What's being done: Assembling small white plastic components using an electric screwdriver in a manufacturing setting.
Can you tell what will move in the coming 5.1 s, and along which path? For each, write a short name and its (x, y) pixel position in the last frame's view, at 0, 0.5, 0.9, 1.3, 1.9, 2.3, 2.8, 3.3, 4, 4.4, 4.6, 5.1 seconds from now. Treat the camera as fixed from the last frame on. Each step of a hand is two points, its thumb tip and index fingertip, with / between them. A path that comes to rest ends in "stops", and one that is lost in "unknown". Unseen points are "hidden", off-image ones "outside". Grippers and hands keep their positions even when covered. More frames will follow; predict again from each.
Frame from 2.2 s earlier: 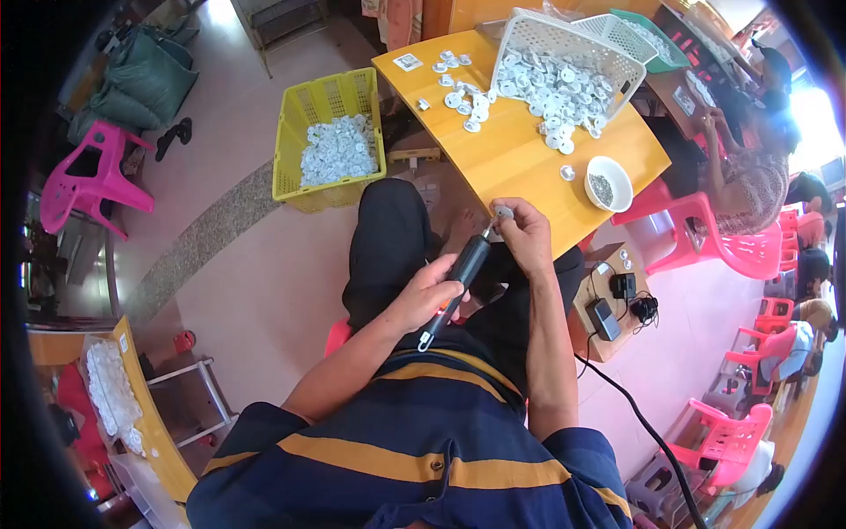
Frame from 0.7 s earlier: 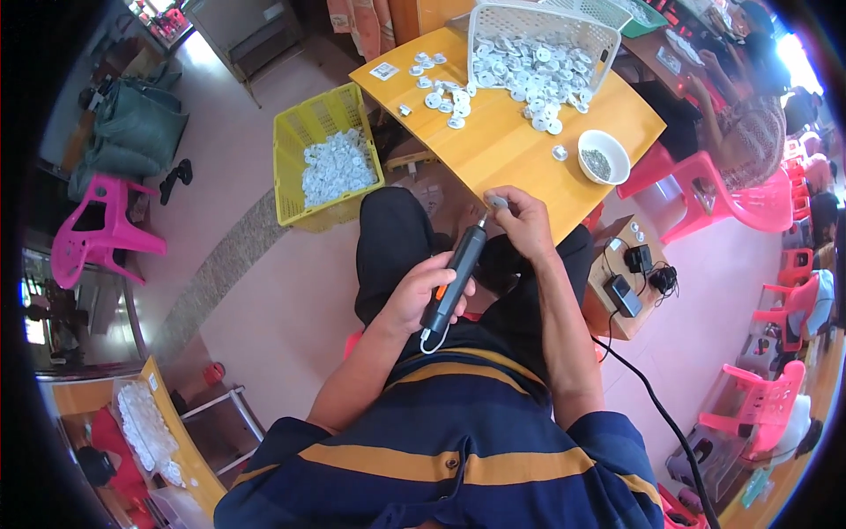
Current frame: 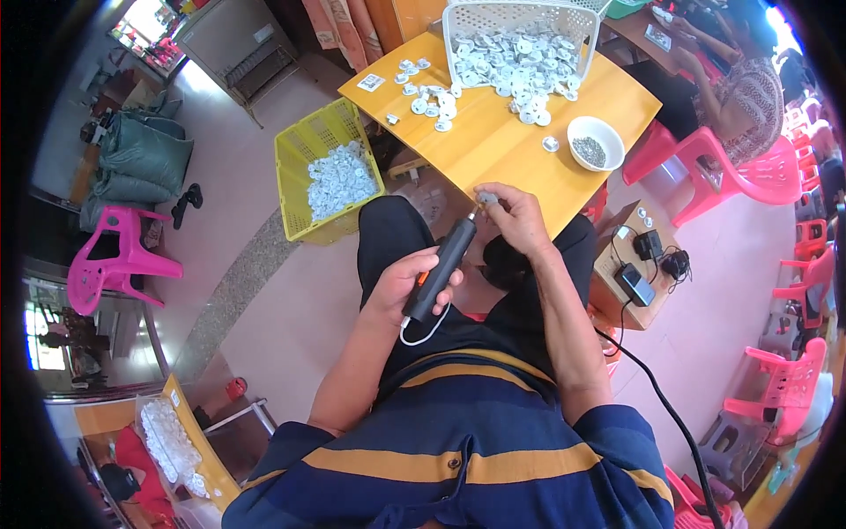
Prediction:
black electric screwdriver: (442, 267) (428, 258) (426, 260) (426, 255) (432, 256) (454, 276) (440, 279) (440, 282) (444, 284) (445, 283) (445, 285) (452, 287)
small round white plastic part: (486, 198) (482, 197) (484, 198) (484, 197) (485, 193) (506, 176) hidden hidden hidden hidden hidden hidden
left hand: (431, 255)/(460, 253) (423, 247)/(443, 243) (428, 249)/(445, 248) (430, 249)/(445, 240) (438, 250)/(451, 239) (440, 270)/(478, 260) (433, 273)/(452, 263) (440, 276)/(456, 264) (445, 283)/(457, 268) (445, 282)/(457, 268) (449, 286)/(460, 270) (461, 298)/(468, 266)
right hand: (485, 200)/(477, 190) (484, 200)/(477, 189) (483, 200)/(475, 189) (485, 201)/(475, 190) (486, 196)/(476, 187) (507, 179)/(499, 164) (486, 156)/(488, 143) (542, 125)/(541, 118) (586, 142)/(589, 144) (593, 124)/(595, 127) (563, 128)/(565, 130) (504, 185)/(498, 190)

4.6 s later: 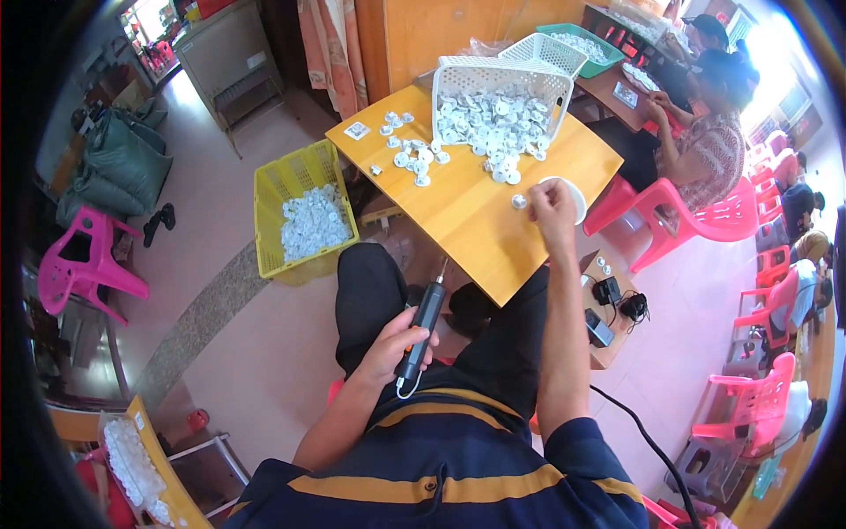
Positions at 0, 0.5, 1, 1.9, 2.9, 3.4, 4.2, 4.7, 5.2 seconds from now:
left hand: (424, 330)/(433, 316) (436, 341)/(442, 312) (441, 340)/(444, 313) (438, 339)/(444, 314) (434, 334)/(444, 317) (439, 337)/(439, 311) (442, 343)/(447, 319) (434, 335)/(441, 311) (433, 333)/(438, 310)
right hand: (533, 187)/(534, 189) (476, 239)/(471, 243) (470, 247)/(470, 244) (467, 251)/(467, 249) (461, 254)/(461, 253) (464, 249)/(463, 247) (462, 264)/(460, 262) (515, 221)/(512, 215) (520, 203)/(524, 190)

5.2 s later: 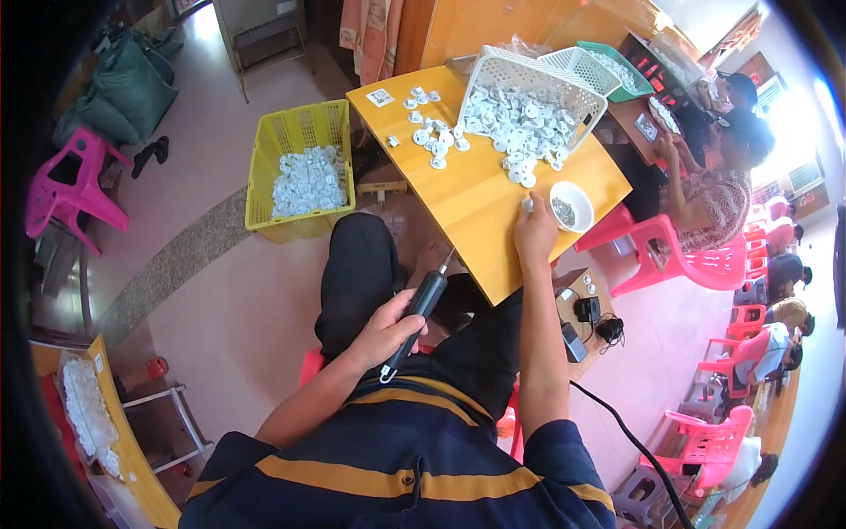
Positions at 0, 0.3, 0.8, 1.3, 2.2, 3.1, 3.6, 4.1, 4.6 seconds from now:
small round white plastic part: (527, 202) (508, 204) (505, 204) (490, 231) (465, 246) (464, 251) stops
right hand: (527, 206)/(534, 194) (521, 212)/(526, 203) (506, 206)/(510, 192) (490, 225)/(483, 215) (461, 242)/(456, 235) (460, 249)/(454, 240) stops

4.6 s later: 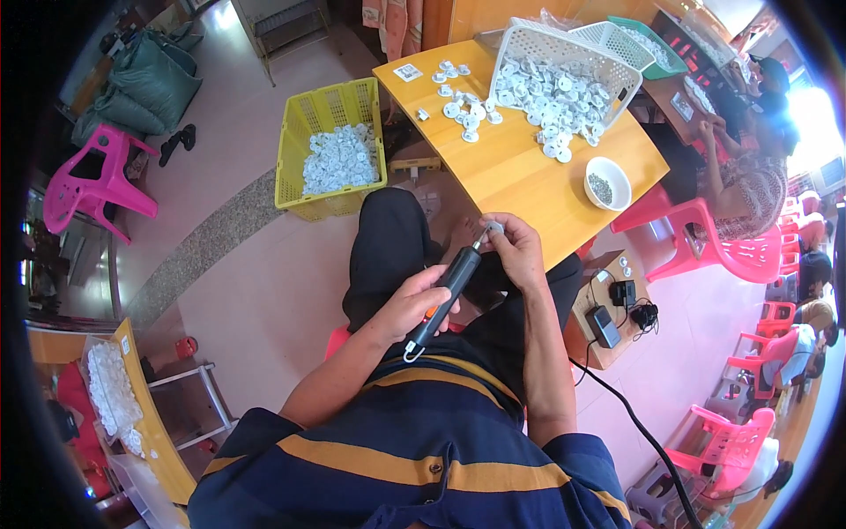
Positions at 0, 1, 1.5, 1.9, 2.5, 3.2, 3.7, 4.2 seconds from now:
small round white plastic part: (494, 229) (497, 186) (498, 167) (486, 129) stops
left hand: (447, 293)/(461, 276) (439, 278)/(458, 267) (436, 278)/(455, 265) (437, 279)/(454, 265) (438, 285)/(453, 269) (440, 285)/(455, 270) (442, 288)/(457, 271) (448, 298)/(460, 272)
right hand: (489, 226)/(482, 217) (507, 187)/(506, 172) (504, 182)/(501, 171) (508, 177)/(505, 158) (596, 182)/(599, 181) (596, 178)/(603, 181) (530, 196)/(530, 192) (499, 207)/(499, 201)

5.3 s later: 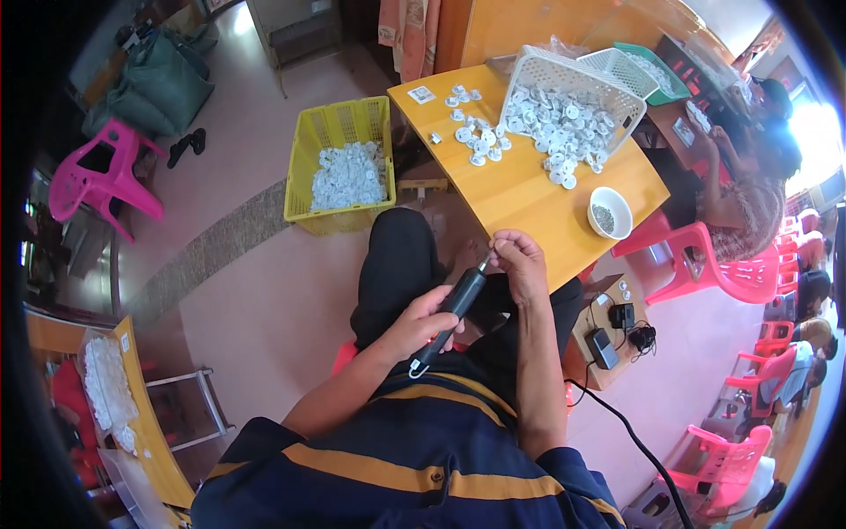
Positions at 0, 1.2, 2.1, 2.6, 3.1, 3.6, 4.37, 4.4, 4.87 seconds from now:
small round white plastic part: (556, 177) (555, 173) (525, 223) (505, 237) (502, 237) (497, 240) stops
right hand: (499, 241)/(497, 234) (550, 181)/(556, 164) (526, 219)/(524, 213) (508, 231)/(506, 230) (504, 236)/(499, 225) (497, 239)/(495, 230) stops

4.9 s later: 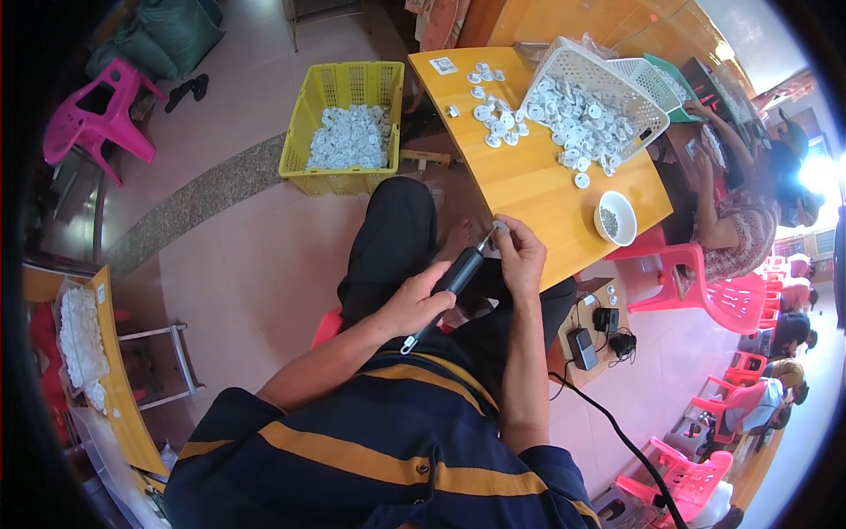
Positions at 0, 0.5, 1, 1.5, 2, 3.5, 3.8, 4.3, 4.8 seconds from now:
small round white plastic part: (500, 229) (499, 230) (499, 228) (498, 228) hidden (506, 146) stops

